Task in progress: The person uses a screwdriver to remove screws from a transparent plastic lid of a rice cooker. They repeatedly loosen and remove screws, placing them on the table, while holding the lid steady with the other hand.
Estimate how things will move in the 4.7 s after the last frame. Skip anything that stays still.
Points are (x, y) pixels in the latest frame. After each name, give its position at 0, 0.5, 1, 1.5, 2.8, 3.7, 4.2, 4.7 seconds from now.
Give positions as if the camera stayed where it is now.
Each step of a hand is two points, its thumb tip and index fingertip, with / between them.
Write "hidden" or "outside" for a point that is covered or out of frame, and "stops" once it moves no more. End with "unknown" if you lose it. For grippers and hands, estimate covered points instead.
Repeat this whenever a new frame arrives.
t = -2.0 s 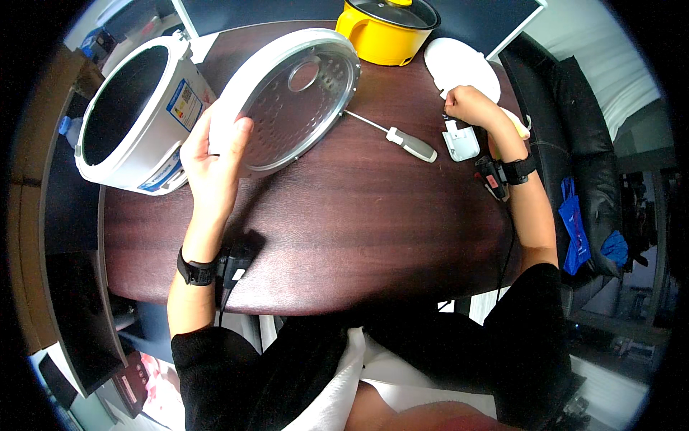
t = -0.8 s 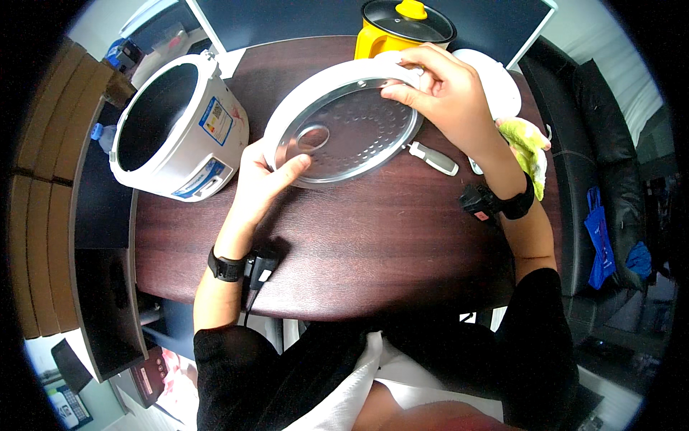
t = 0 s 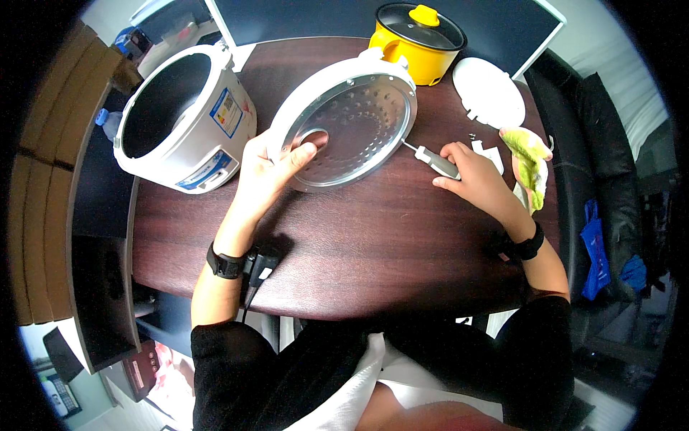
round rice cooker lid with white rim and metal plate: (344, 123) (329, 116) (338, 122) (339, 121) (337, 126) (341, 124) stops
screwdriver with grey and white handle: (424, 155) (452, 161) (433, 161) (436, 163) (442, 155) (431, 174) (438, 150) (427, 169)
left hand: (312, 150)/(315, 125) (300, 142)/(299, 119) (310, 151)/(308, 122) (312, 153)/(309, 123) (304, 174)/(307, 156) (307, 174)/(323, 142) (309, 173)/(312, 158) (307, 171)/(317, 140)
right hand: (439, 176)/(446, 157) (464, 175)/(466, 173) (451, 178)/(441, 189) (454, 180)/(442, 193) (451, 171)/(454, 186) (452, 180)/(433, 212) (448, 162)/(450, 183) (445, 171)/(435, 214)

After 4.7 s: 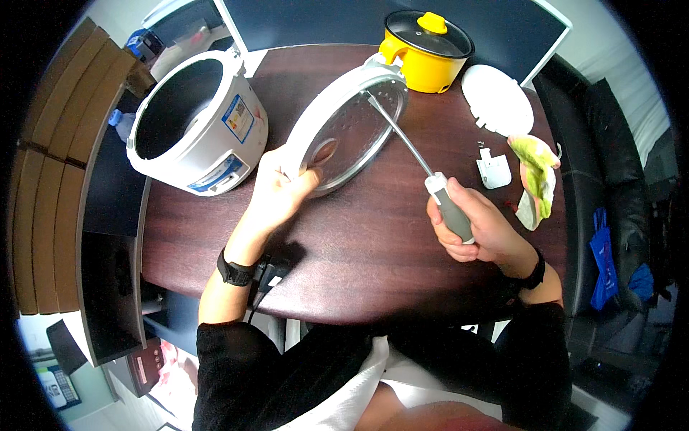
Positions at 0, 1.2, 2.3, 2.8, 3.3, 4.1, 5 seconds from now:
screwdriver with grey and white handle: (433, 177) (440, 156) (453, 148) (429, 167) (433, 166) (435, 175) (437, 176)
left hand: (316, 177)/(325, 147) (316, 181)/(327, 154) (311, 180)/(324, 146) (312, 179)/(324, 144) (309, 177)/(322, 145) (310, 176)/(315, 162) (319, 177)/(325, 155)
right hand: (450, 178)/(440, 221) (445, 168)/(450, 186) (460, 159)/(466, 170) (445, 167)/(439, 202) (450, 163)/(444, 206) (454, 172)/(445, 217) (456, 173)/(448, 225)

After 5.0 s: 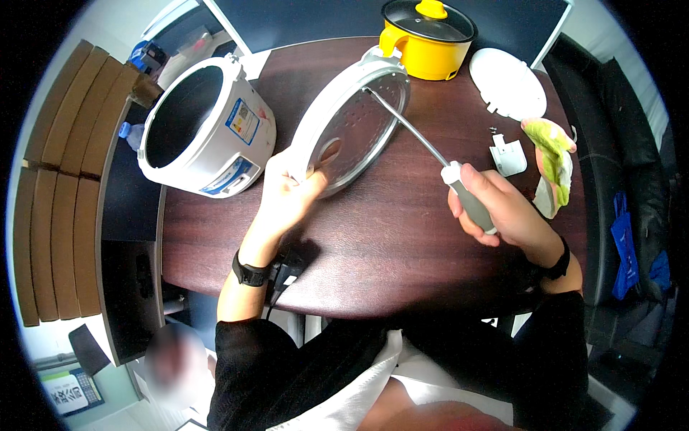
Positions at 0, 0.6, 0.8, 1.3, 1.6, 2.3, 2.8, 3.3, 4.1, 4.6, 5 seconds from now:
round rice cooker lid with white rim and metal plate: (349, 125) (348, 122) (347, 121) (349, 122) (349, 123) (352, 122) (348, 124) (346, 125) (344, 129) (339, 127) (334, 129)
screwdriver with grey and white handle: (447, 166) (460, 132) (447, 161) (446, 171) (443, 173) (475, 143) (451, 187) (439, 188) stops
left hand: (326, 173)/(332, 150) (325, 178)/(330, 150) (326, 175)/(330, 146) (325, 176)/(332, 145) (324, 179)/(329, 168) (325, 176)/(329, 145) (326, 165)/(326, 138) (324, 154)/(314, 119) (333, 163)/(319, 116) (327, 154)/(311, 110) (327, 153)/(310, 109)
right hand: (465, 162)/(460, 217) (462, 149)/(484, 147) (462, 162)/(463, 204) (465, 163)/(463, 227) (461, 164)/(458, 222) (475, 161)/(496, 175) (459, 198)/(481, 190) (437, 182)/(450, 174) (382, 107)/(387, 97) (375, 95)/(386, 95) (372, 95)/(379, 84)

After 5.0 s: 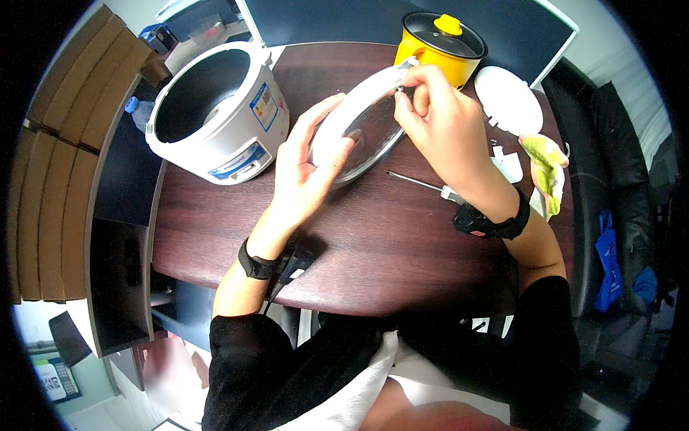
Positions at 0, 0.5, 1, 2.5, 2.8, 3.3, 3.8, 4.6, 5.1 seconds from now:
round rice cooker lid with white rim and metal plate: (361, 123) (359, 123) (365, 128) (369, 132) (368, 130) (360, 122) (358, 120) (350, 109) (370, 110)
left hand: (353, 144)/(339, 101) (349, 141)/(335, 99) (351, 147)/(337, 101) (353, 149)/(338, 101) (353, 146)/(336, 100) (328, 125)/(311, 90) (316, 118)/(301, 87) (276, 115)/(264, 90) (291, 119)/(296, 100)
right hand: (399, 95)/(408, 86) (395, 97)/(406, 93) (399, 99)/(414, 100) (404, 103)/(416, 100) (404, 106)/(414, 101) (468, 105)/(479, 109) (499, 140)/(507, 143) (415, 121)/(414, 124) (425, 102)/(426, 97)

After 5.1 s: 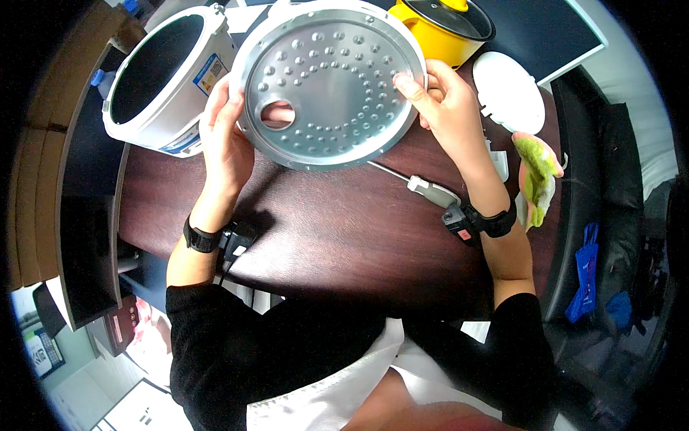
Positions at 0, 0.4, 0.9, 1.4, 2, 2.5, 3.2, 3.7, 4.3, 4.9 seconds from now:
round rice cooker lid with white rim and metal plate: (328, 86) (336, 89) (349, 105) (341, 110) (330, 110) (325, 114) stops
left hand: (235, 96)/(248, 72) (247, 96)/(259, 74) (292, 132)/(289, 105) (303, 134)/(300, 108) (300, 126)/(299, 107) (303, 131)/(303, 93) stops
right hand: (398, 82)/(403, 75) (405, 83)/(413, 68) (408, 96)/(422, 63) (435, 120)/(455, 85) (431, 189)/(439, 175) (436, 203)/(428, 192) (428, 206)/(420, 193) (425, 211)/(427, 200) (423, 212)/(428, 200) (424, 206)/(415, 193)

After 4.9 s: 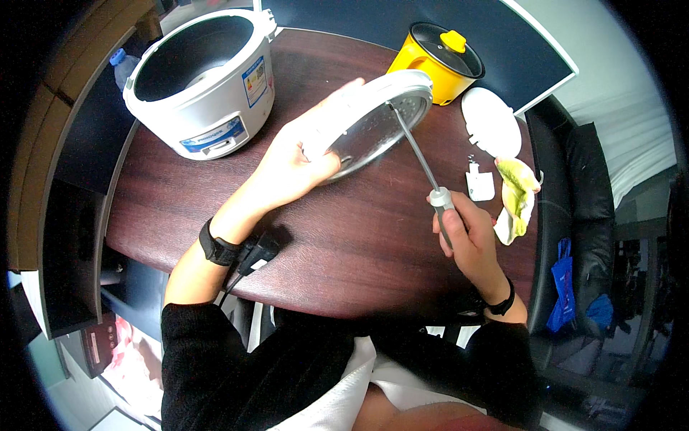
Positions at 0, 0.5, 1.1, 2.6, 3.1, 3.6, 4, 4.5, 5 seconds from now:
round rice cooker lid with white rim and metal plate: (368, 125) (374, 133) (376, 133) (410, 113) (415, 114) (413, 113) (410, 109) (409, 120) (408, 111)
screwdriver with grey and white handle: (437, 191) (441, 198) (456, 186) (491, 169) (471, 188) (472, 184) (470, 180) (482, 180) (478, 175)
left hand: (338, 159)/(356, 103) (351, 163)/(361, 93) (339, 163)/(364, 94) (378, 129)/(392, 66) (384, 133)/(393, 68) (380, 132)/(387, 67) (385, 136)/(389, 67) (373, 134)/(387, 70) (376, 135)/(388, 72)
right hand: (445, 211)/(433, 202) (450, 213)/(432, 212) (456, 201)/(453, 190) (473, 179)/(476, 179) (471, 191)/(447, 217) (471, 187)/(451, 210) (462, 184)/(449, 207) (472, 186)/(466, 204) (466, 182)/(461, 197)

